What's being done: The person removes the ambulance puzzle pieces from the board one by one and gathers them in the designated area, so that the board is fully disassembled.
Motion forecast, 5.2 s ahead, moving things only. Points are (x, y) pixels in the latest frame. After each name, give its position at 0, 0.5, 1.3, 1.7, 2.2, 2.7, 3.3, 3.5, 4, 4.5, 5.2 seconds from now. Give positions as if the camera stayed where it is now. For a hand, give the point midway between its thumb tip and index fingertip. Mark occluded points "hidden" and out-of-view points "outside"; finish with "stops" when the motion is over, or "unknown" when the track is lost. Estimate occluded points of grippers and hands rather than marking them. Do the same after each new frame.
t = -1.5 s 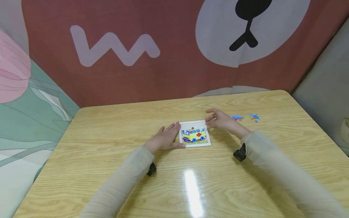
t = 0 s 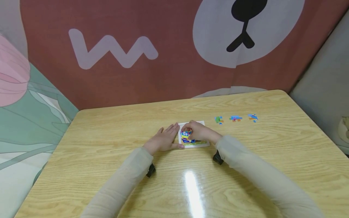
puzzle piece with ambulance windshield eyes: (185, 133) (185, 133) (185, 133) (185, 133) (185, 133) (185, 133) (185, 132) (187, 132) (203, 127) (216, 128) (223, 129)
right hand: (186, 136) (187, 135) (187, 133) (188, 132) (189, 133) (188, 132) (187, 130) (189, 130) (206, 124) (220, 125) (227, 128)

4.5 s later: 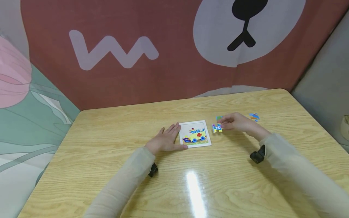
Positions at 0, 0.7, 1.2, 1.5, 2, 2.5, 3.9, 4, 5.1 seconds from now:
puzzle piece with ambulance windshield eyes: (217, 128) (225, 129) (226, 130) stops
right hand: (221, 125) (229, 127) (231, 128) (232, 128) (232, 128) (231, 128) (196, 134) stops

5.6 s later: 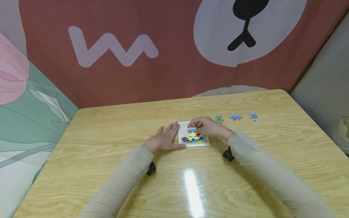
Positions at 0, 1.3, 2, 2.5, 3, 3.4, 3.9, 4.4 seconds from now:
yellow puzzle piece with window and red siren: (193, 131) (226, 121) (238, 127) stops
right hand: (193, 130) (229, 116) (241, 122) (242, 124) (242, 125) (242, 125) (233, 120) (210, 126)

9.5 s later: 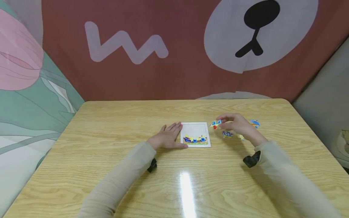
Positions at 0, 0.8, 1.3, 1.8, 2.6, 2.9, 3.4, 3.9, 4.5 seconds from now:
yellow puzzle piece with red cross: (216, 124) (253, 127) (258, 133) stops
right hand: (219, 123) (256, 126) (263, 131) (264, 132) (258, 128) (244, 125) (221, 126) (201, 131) (192, 138)

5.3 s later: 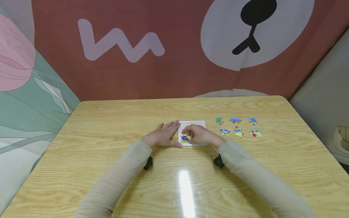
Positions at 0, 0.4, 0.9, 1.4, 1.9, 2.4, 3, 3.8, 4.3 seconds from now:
corner puzzle piece with blue bumper: (185, 139) (186, 138) (186, 138) (185, 137) (190, 133) (204, 130) (219, 136) (228, 142) (229, 145)
right hand: (187, 138) (188, 139) (188, 138) (187, 134) (193, 129) (206, 127) (221, 131) (230, 137) (230, 140)

